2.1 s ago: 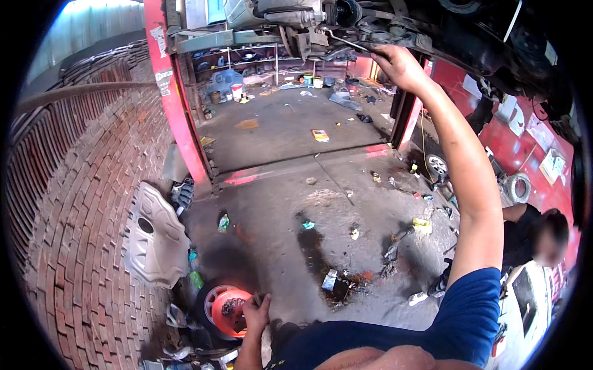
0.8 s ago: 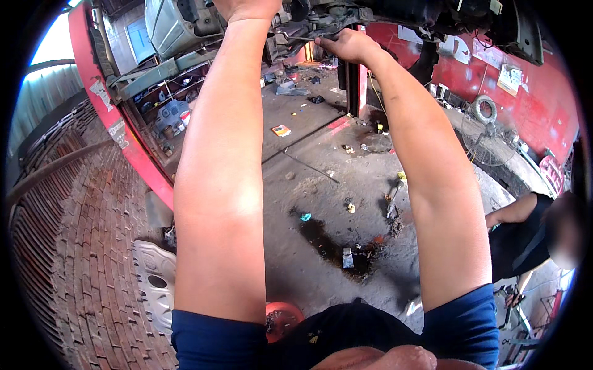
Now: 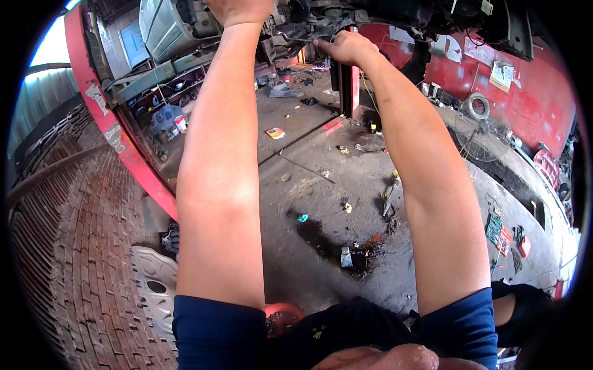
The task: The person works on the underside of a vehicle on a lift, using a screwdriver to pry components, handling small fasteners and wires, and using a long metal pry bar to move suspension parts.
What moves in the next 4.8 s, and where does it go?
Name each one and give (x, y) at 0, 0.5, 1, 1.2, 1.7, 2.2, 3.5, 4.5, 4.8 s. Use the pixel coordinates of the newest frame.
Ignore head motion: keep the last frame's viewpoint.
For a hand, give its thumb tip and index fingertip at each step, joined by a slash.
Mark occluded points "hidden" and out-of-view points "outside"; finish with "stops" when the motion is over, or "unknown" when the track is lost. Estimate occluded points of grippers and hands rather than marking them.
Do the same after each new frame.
long offset ring wrench: (309, 42) (309, 41) (318, 36) (316, 37) (378, 114) (395, 142) (315, 36) (297, 40) (313, 44)
right hand: (314, 43)/(336, 50) (315, 44)/(337, 47) (320, 39)/(347, 43) (322, 40)/(346, 46) (378, 115)/(388, 126) (394, 144)/(399, 155) (327, 40)/(331, 38) (367, 25)/outside (314, 37)/(336, 18)

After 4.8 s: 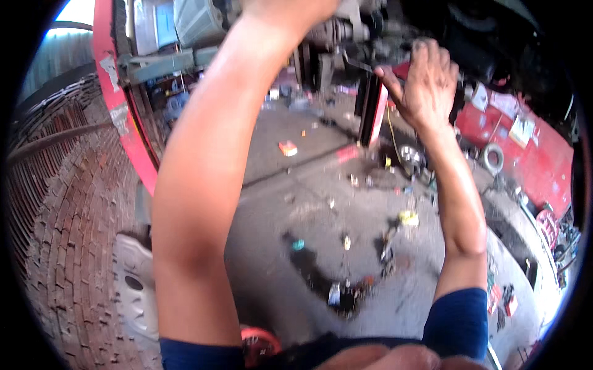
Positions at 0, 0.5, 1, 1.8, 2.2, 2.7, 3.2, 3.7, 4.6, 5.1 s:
long offset ring wrench: (374, 71) (388, 66) (381, 65) (385, 69) (379, 63) (372, 66) (361, 71) (374, 66) (373, 62) (372, 67)
right hand: (374, 60)/(407, 43) (409, 58)/(435, 39) (391, 51)/(416, 23) (401, 83)/(414, 90) (396, 77)/(410, 82) (403, 94)/(407, 91) (455, 98)/(479, 54) (392, 80)/(402, 81) (389, 72)/(395, 71) (394, 81)/(407, 86)

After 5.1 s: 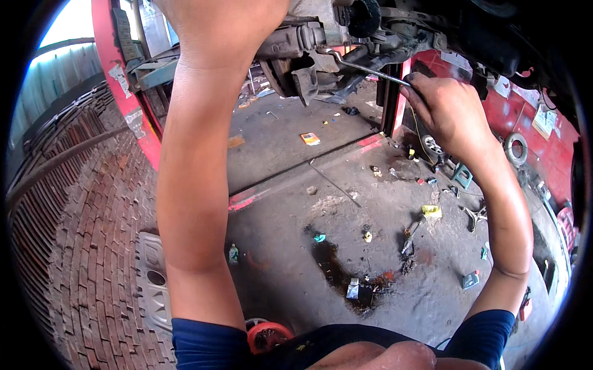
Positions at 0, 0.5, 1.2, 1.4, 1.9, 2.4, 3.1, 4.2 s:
long offset ring wrench: (380, 75) (388, 63) (385, 68) (381, 71) (384, 69) (391, 73) (380, 74) (400, 96)
right hand: (406, 91)/(423, 95) (416, 78)/(425, 81) (411, 80)/(412, 75) (407, 86)/(410, 83) (406, 83)/(411, 83) (411, 85)/(414, 87) (403, 81)/(410, 92) (416, 104)/(410, 125)

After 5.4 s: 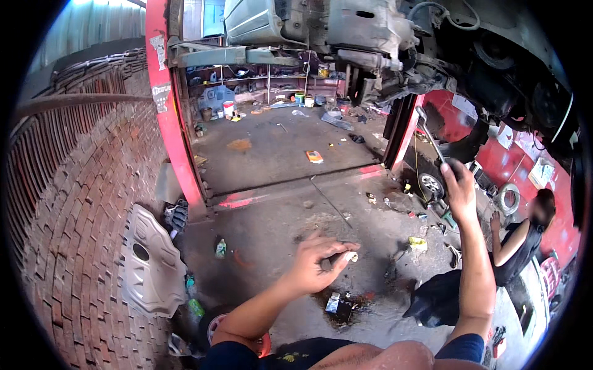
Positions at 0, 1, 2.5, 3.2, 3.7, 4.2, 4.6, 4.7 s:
long offset ring wrench: (437, 150) (417, 109) (397, 168) (352, 238) (341, 246) (341, 251) (337, 253) (335, 264)
short dark wrench: (328, 262) (313, 274) (315, 273) (344, 237) (331, 245) (330, 255) (326, 255) (324, 261)
small bolt: hidden hidden hidden (369, 228) (354, 235) (356, 228) (406, 84) (392, 62)
left hand: (346, 255)/(351, 247) (321, 275)/(325, 272) (324, 280)/(329, 278) (368, 232)/(369, 241) (358, 244)/(358, 241) (346, 223)/(347, 233) (341, 232)/(341, 239) (337, 245)/(339, 248)
right hand: (442, 167)/(440, 171) (423, 120)/(426, 124) (404, 179)/(408, 189) (375, 233)/(371, 228) (358, 236)/(359, 233) (363, 234)/(366, 225) (403, 96)/(408, 90) (388, 69)/(396, 67)

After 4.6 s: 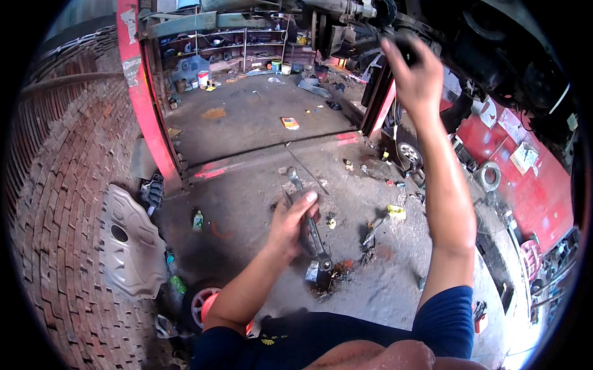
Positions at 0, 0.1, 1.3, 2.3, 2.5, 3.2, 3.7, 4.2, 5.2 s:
long offset ring wrench: (309, 219) (309, 232) (274, 260) (272, 268) (272, 269) (270, 272) (273, 269) (267, 271) (377, 218)
short dark wrench: (298, 222) (296, 228) (267, 262) (267, 270) (267, 270) (265, 273) (267, 270) (261, 271) (364, 261)
small bolt: (387, 37) (372, 16) hidden hidden hidden hidden hidden hidden hidden
left hand: (314, 196)/(314, 204) (310, 211)/(313, 214) (272, 241)/(272, 246) (273, 250)/(271, 255) (274, 251)/(272, 255) (271, 253)/(269, 257) (274, 250)/(273, 254) (266, 253)/(267, 257) (385, 234)/(382, 225)
right hand: (384, 49)/(390, 44) (368, 23)/(377, 22) (359, 20)/(365, 17) (361, 25)/(374, 24) (360, 23)/(373, 19) (356, 29)/(366, 25) (352, 29)/(358, 21) (349, 29)/(355, 23) (367, 244)/(360, 254)

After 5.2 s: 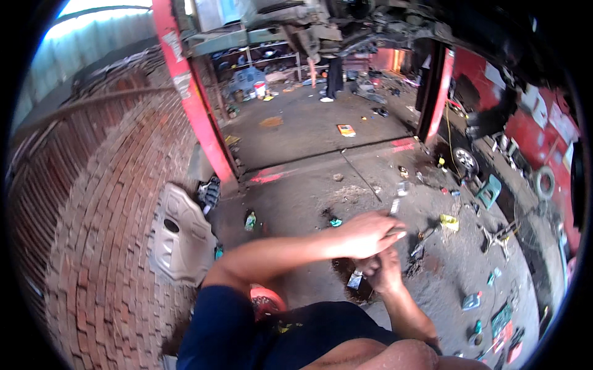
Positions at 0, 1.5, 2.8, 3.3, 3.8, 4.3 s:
long offset ring wrench: (393, 217) (444, 239) (370, 231) (355, 234) (348, 239) (341, 242)
short dark wrench: (375, 262) (439, 256) (371, 246) (357, 249) (350, 254) (345, 257)
left hand: (396, 234)/(398, 225) (425, 211)/(421, 214) (313, 26)/(313, 19) stops
right hand: (380, 244)/(372, 254) (436, 243)/(429, 252) (373, 250)/(360, 244) (359, 253)/(348, 245) (351, 258)/(342, 254) (345, 260)/(337, 256)

